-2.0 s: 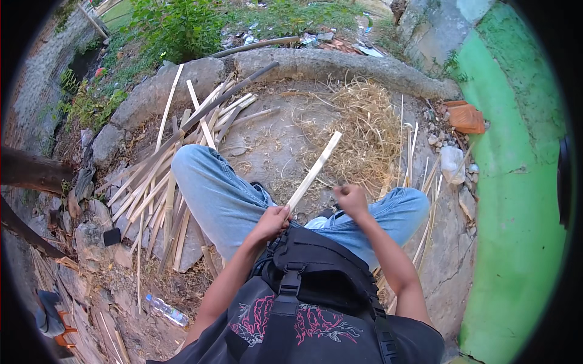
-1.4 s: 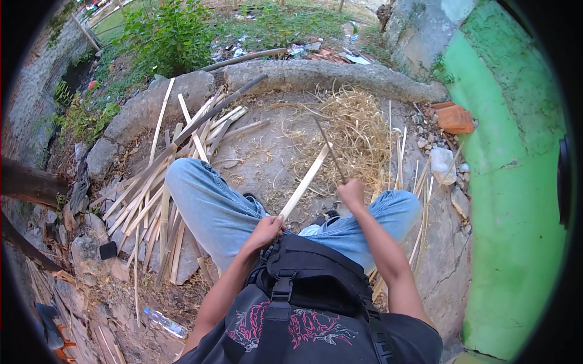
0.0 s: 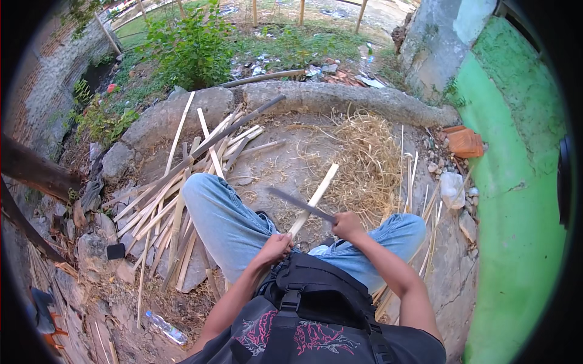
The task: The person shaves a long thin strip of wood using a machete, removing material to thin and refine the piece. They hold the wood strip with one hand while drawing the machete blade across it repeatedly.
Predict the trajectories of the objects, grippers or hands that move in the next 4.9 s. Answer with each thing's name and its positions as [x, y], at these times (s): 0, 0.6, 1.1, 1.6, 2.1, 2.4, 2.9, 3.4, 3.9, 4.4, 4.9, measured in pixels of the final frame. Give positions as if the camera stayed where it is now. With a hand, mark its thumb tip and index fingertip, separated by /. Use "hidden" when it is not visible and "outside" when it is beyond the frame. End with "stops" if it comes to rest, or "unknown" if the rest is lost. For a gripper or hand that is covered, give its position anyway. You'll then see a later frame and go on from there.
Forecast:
machete: [308, 207] [317, 203] [372, 180] [292, 220] [288, 224] [298, 215] [351, 173] [297, 214] [320, 186] [302, 205] [307, 204]
right hand: [337, 214]/[340, 214] [337, 220]/[340, 224] [365, 198]/[368, 203] [318, 236]/[324, 237] [321, 236]/[323, 235] [329, 222]/[332, 222] [355, 199]/[359, 202] [322, 232]/[325, 233] [335, 213]/[336, 214] [334, 211]/[337, 211] [347, 203]/[350, 207]

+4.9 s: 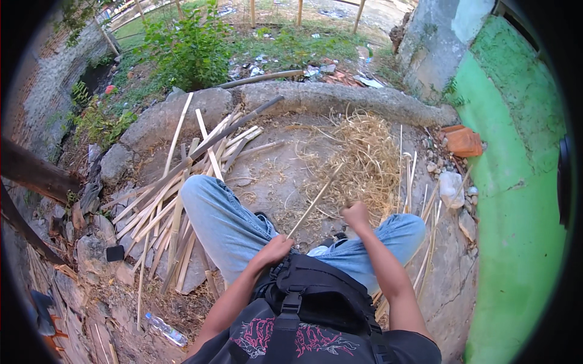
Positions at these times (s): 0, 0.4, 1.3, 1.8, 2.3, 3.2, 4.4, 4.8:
machete: [306, 204] [311, 203] [354, 181] [287, 225] [324, 212] [330, 219] [302, 206] [302, 210]
left hand: [294, 237]/[288, 246] [298, 240]/[291, 242] [294, 230]/[292, 240] [288, 226]/[288, 241] [290, 231]/[287, 243] [291, 230]/[292, 241] [286, 227]/[283, 243] [289, 230]/[286, 242]
right hand: [346, 204]/[349, 207] [331, 226]/[335, 229] [351, 208]/[355, 215] [315, 239]/[319, 239] [336, 214]/[340, 217] [334, 221]/[340, 231] [324, 224]/[327, 226] [330, 221]/[335, 224]

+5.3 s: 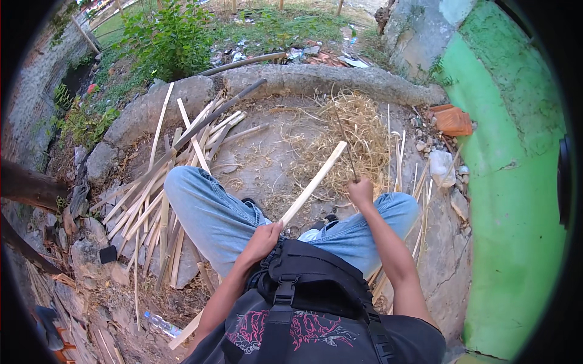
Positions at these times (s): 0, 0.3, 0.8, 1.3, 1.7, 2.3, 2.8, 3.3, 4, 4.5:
long pale wood strip: [284, 220] [282, 223] [281, 228] [282, 225] [281, 223] [278, 221] [280, 219] [277, 222] [276, 225] [270, 231]
machete: [349, 150] [365, 151] [354, 168] [354, 160] [285, 206] [317, 174] [355, 160] [313, 171] [283, 202] [303, 190]
right hand: [351, 179]/[353, 184] [356, 178]/[356, 184] [348, 182]/[349, 186] [343, 187]/[346, 196] [314, 218]/[318, 217] [325, 196]/[334, 201] [339, 186]/[344, 196] [325, 193]/[331, 199] [309, 216]/[315, 216] [331, 206]/[335, 205]

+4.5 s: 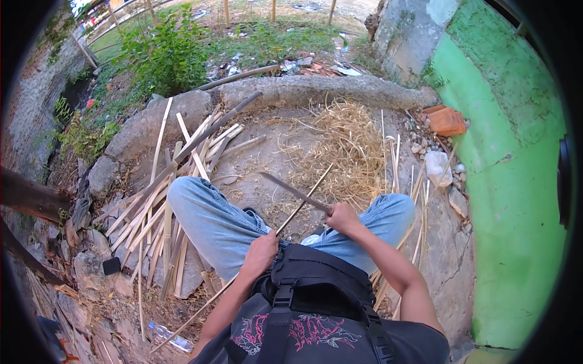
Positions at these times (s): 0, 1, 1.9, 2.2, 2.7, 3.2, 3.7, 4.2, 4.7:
long pale wood strip: [272, 237] [274, 236] [274, 235] [269, 236] [234, 217] [47, 230] [190, 174] [264, 224] [261, 218]
machete: [302, 197] [332, 168] [377, 137] [371, 138] [351, 158] [320, 176] [365, 155] [381, 165] [334, 158]
left hand: [279, 236]/[272, 239] [277, 229]/[272, 233] [274, 233]/[270, 237] [269, 235]/[264, 237] [232, 217]/[231, 220] [36, 222]/[38, 213] [124, 228]/[129, 216] [198, 250]/[208, 265] [274, 206]/[272, 215]
right hand: [330, 210]/[335, 210] [338, 190]/[341, 194] [353, 155]/[351, 161] [344, 160]/[347, 167] [340, 181]/[339, 194] [321, 202]/[328, 214] [340, 180]/[334, 185] [344, 174]/[349, 177] [322, 167]/[334, 179]

